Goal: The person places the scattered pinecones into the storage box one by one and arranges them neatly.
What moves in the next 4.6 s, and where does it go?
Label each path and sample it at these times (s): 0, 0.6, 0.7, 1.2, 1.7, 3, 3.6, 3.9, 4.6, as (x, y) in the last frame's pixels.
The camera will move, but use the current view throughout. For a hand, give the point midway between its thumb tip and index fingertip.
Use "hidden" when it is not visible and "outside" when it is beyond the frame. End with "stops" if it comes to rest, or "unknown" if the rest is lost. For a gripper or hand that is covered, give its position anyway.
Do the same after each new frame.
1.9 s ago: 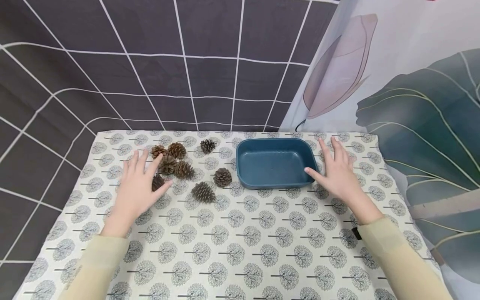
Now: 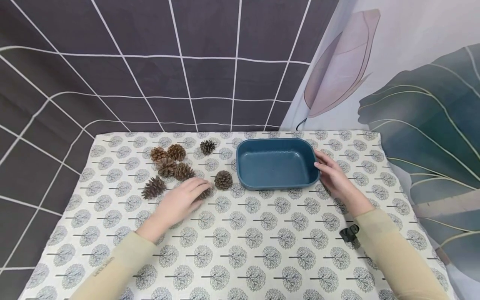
brown pinecone: (203, 193) (198, 189) (197, 188) (204, 177) (228, 166) (250, 174) (251, 176) stops
left hand: (210, 194) (205, 188) (205, 187) (213, 174) (235, 163) (258, 174) (259, 175) (258, 175) (238, 167)

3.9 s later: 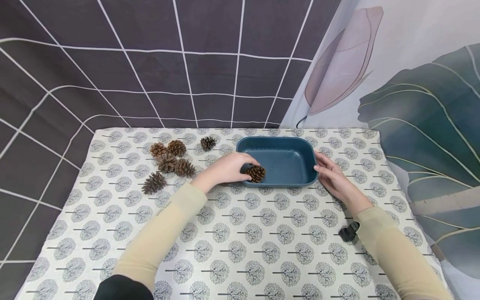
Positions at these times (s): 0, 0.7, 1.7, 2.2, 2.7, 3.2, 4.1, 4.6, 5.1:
brown pinecone: (224, 177) (224, 177) (223, 175) (220, 170) (227, 154) (254, 143) (279, 162) (276, 171) (268, 173)
left hand: (259, 172) (239, 164) (227, 173) (222, 166) (230, 151) (258, 139) (286, 160) (283, 169) (276, 172)

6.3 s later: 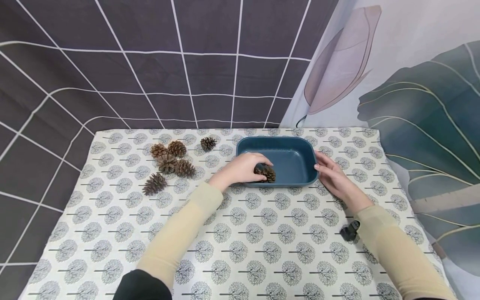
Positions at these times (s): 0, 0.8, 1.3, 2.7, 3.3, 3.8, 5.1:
small dark pinecone: (208, 143) hidden hidden (208, 142) (208, 140) (216, 135) (263, 140)
left hand: (273, 172) (244, 143) (223, 135) (216, 142) (215, 141) (225, 133) (275, 140)

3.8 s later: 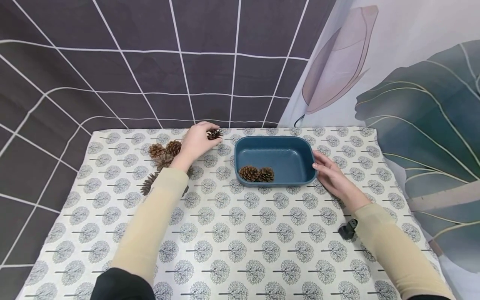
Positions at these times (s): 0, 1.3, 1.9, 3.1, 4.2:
small dark pinecone: (215, 134) (262, 140) (280, 154) (284, 173) (281, 174)
left hand: (223, 133) (273, 140) (291, 154) (292, 175) (289, 174)

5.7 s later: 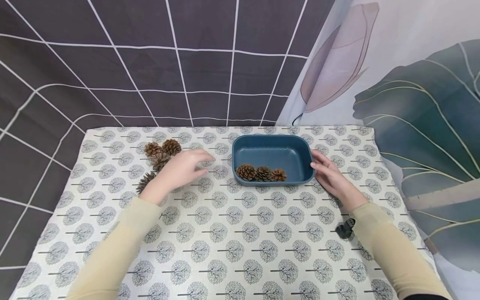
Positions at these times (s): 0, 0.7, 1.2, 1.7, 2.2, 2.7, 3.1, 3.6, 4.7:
brown pinecone: (180, 168) (182, 168) (182, 169) (182, 168) (187, 165) (199, 160) (220, 156) (246, 149) (293, 156)
left hand: (214, 165) (191, 168) (190, 170) (188, 168) (193, 164) (208, 159) (227, 155) (254, 149) (303, 155)

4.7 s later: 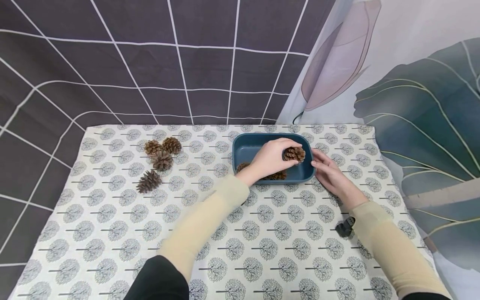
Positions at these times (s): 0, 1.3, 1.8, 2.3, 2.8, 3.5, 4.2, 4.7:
brown pinecone: (294, 154) (298, 169) stops
left hand: (304, 154) (307, 170) (307, 170) (303, 167) (283, 160) (230, 150) (181, 152) (150, 169)

